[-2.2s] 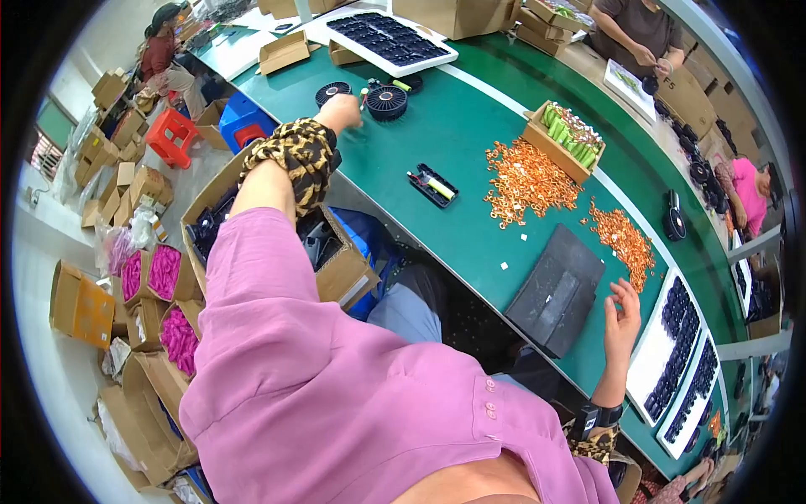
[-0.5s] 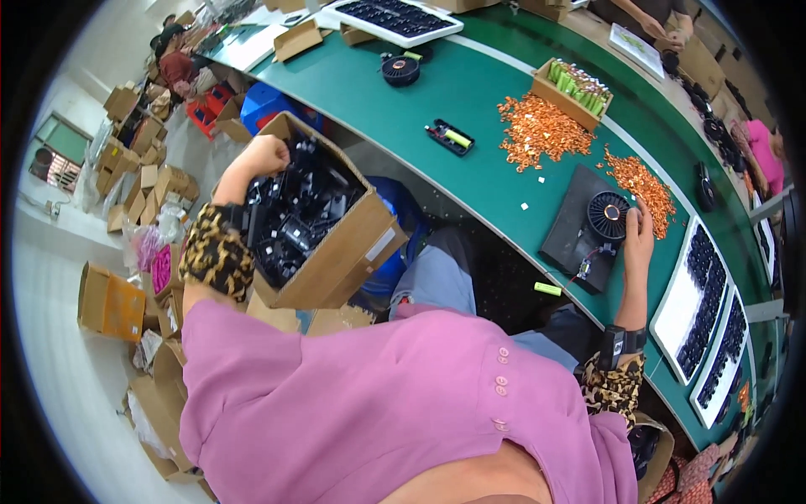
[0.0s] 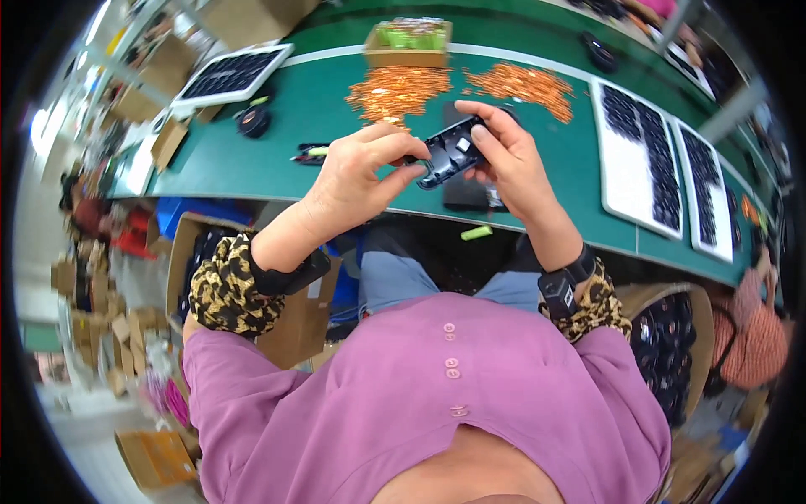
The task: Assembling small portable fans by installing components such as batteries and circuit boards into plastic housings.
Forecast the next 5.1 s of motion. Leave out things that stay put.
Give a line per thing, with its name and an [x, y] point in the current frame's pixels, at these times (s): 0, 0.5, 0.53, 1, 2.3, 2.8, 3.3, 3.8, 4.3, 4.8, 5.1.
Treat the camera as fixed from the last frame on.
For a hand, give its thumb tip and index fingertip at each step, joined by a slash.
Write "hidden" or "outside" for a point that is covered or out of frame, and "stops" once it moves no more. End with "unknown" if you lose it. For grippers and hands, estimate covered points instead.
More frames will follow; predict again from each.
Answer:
round black fan head with wired circuit board and battery: [501, 117] [501, 117] [501, 117] [501, 117] [501, 117] [501, 117] [493, 137] [513, 124] [528, 121] [527, 139] [505, 103]
black fan handle housing: [451, 154] [493, 172] [489, 167] [458, 208] [457, 162] [458, 163] [440, 159] [464, 162] [495, 180] [504, 196] [495, 171]
left hand: [418, 173]/[429, 141] [480, 143]/[496, 127] [474, 143]/[487, 119] [441, 149]/[487, 175] [431, 135]/[456, 115] [434, 135]/[452, 117] [435, 128]/[451, 129] [450, 104]/[496, 127] [511, 165]/[516, 158] [525, 181]/[524, 185] [501, 150]/[487, 143]
right hand: [482, 125]/[462, 108] [522, 154]/[530, 114] [517, 158]/[525, 118] [475, 173]/[465, 156] [472, 179]/[476, 174] [502, 179]/[502, 175] [494, 134]/[501, 111] [524, 130]/[522, 78] [537, 119]/[540, 84] [543, 119]/[543, 96] [504, 80]/[499, 80]

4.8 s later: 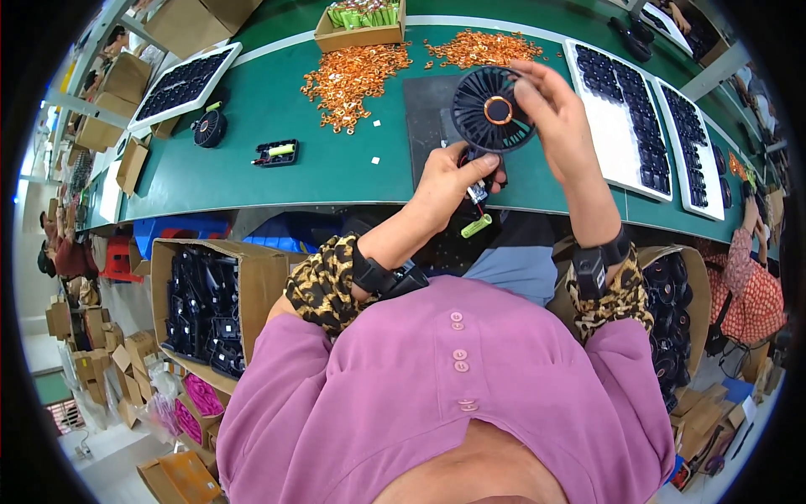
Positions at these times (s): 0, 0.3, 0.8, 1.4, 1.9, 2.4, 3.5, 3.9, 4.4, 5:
round black fan head with wired circuit board and battery: [495, 110] [467, 71] [439, 81] [446, 89] stops
black fan handle housing: [476, 174] [464, 146] [455, 138] [458, 151] stops
left hand: [497, 156]/[496, 159] [468, 122]/[452, 117] [457, 166]/[451, 110] [454, 200]/[455, 114] [455, 191]/[455, 123] [451, 188]/[439, 128] [451, 188]/[437, 141] [446, 146]/[440, 128] [438, 133]/[444, 130] [439, 129]/[455, 113]
right hand: [511, 86]/[509, 60] [464, 47]/[457, 47] [450, 70]/[461, 74] [464, 143]/[471, 145] [473, 129]/[476, 122] [471, 129]/[474, 129] [460, 129]/[466, 126] [462, 127]/[465, 124] [469, 123]/[469, 122] [488, 133]/[480, 116]

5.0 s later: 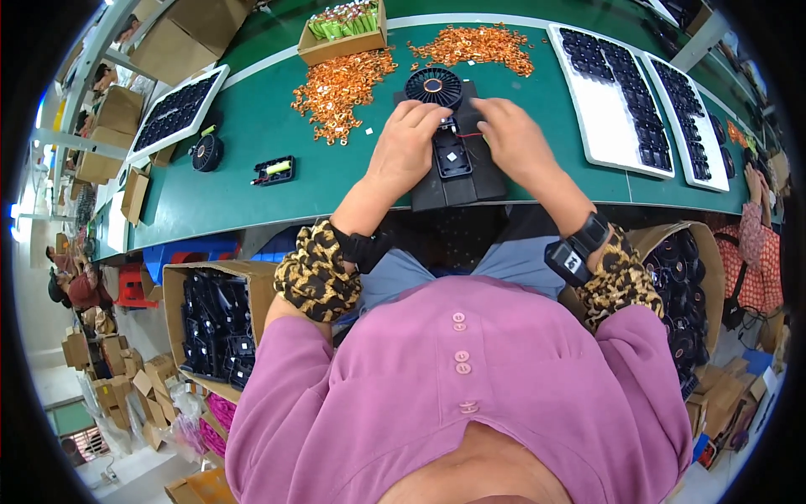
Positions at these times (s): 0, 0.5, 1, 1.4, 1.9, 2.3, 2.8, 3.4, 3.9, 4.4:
left hand: [431, 129]/[445, 112] [442, 139]/[473, 130] [446, 137]/[449, 132] [438, 139]/[444, 137] [429, 144]/[443, 135] [418, 144]/[443, 135] [408, 144]/[439, 142] [403, 148]/[439, 146] [423, 123]/[429, 116] [412, 65]/[411, 64]
right hand: [480, 128]/[471, 112] [496, 155]/[488, 145] [481, 150]/[480, 151] [459, 162]/[472, 159] [455, 172]/[453, 151] [457, 171]/[455, 149] [455, 167]/[453, 149] [455, 170]/[455, 151] [520, 84]/[523, 79] [532, 74]/[528, 68]

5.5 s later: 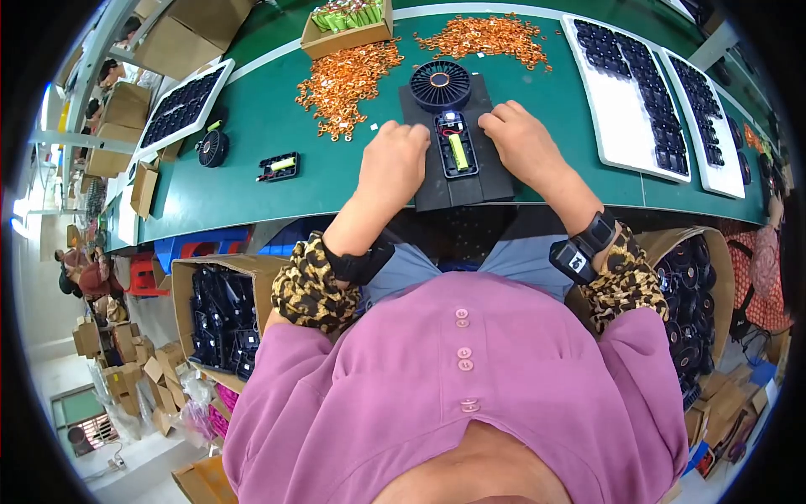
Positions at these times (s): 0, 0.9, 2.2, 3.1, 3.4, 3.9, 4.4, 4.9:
dark navy handle cover: hidden hidden hidden [655, 93] [540, 155] [445, 144] [428, 147] [426, 153]
left hand: [425, 148]/[426, 143] [431, 130]/[427, 123] [474, 73]/[473, 65] [538, 66]/[559, 58] [450, 133]/[482, 117] [405, 152]/[400, 138] [401, 153]/[399, 142] [400, 132]/[403, 117]
right hand: [496, 133]/[488, 125] [477, 124]/[477, 120] [500, 106]/[501, 106] [560, 96]/[523, 90] [554, 130]/[504, 126] [474, 156]/[480, 124] [452, 154]/[464, 124] [459, 141]/[457, 122]

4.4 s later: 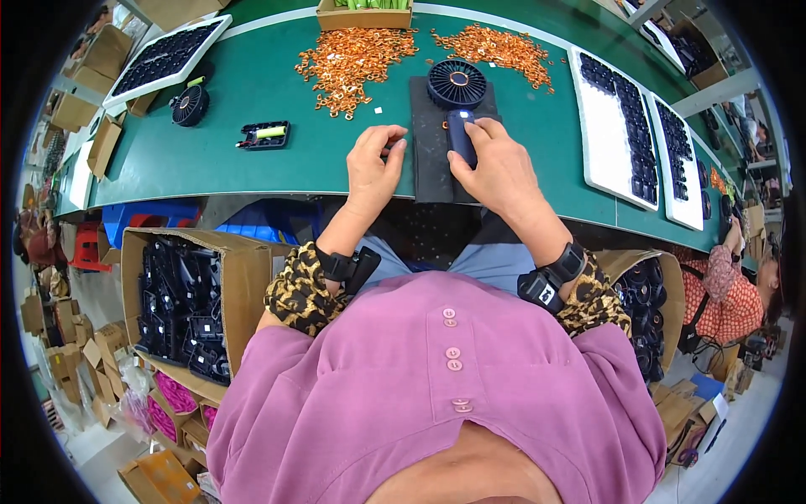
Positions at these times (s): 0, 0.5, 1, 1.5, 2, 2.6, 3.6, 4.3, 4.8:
round black fan head with wired circuit board and battery: [457, 83] [457, 83] [466, 79] [473, 75] [533, 12] [586, 21] stops
dark navy handle cover: [462, 139] [459, 145] [464, 144] [468, 143] outside outside stops
left hand: [402, 142]/[403, 131] [412, 120]/[418, 106] [498, 133]/[504, 92] [471, 179]/[485, 117] [176, 231]/[172, 228] [180, 252]/[173, 237] [376, 128]/[369, 98] [381, 128]/[393, 98] unknown
right hand: [458, 152]/[473, 125] [466, 141]/[466, 122] [473, 121]/[477, 94] [485, 52]/[485, 56] [545, 15]/[541, 18] [464, 14]/[456, 11] [436, 147]/[423, 121] [419, 143]/[420, 133] [421, 141]/[423, 137]

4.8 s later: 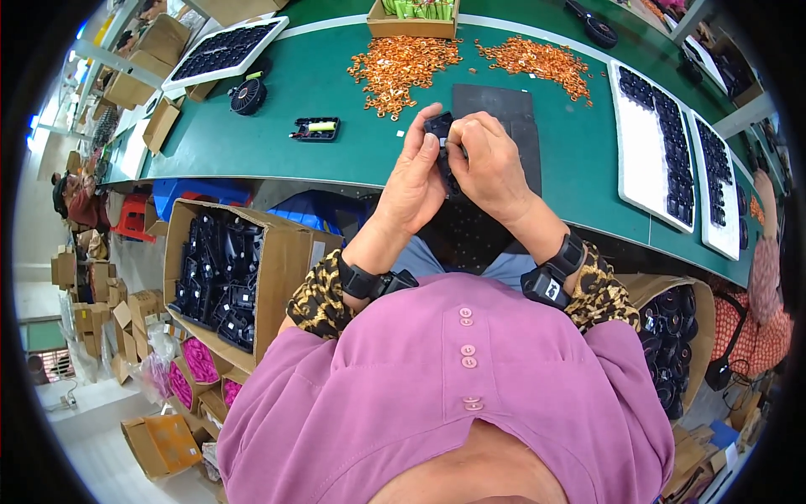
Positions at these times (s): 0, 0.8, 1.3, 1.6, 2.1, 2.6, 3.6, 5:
black fan handle housing: [445, 151] [482, 127] [504, 141] [506, 134] [493, 139] [507, 122] [520, 153] [494, 155]
round black fan head with wired circuit board and battery: [248, 96] [248, 96] [242, 93] [234, 96] outside [648, 76] [580, 95] [496, 92]
right hand: [455, 142]/[455, 137] [500, 162]/[499, 123] [529, 154]/[510, 117] [527, 149]/[512, 106] [454, 88]/outside [658, 72]/[666, 47] [580, 71]/[572, 48] [479, 71]/[481, 74]

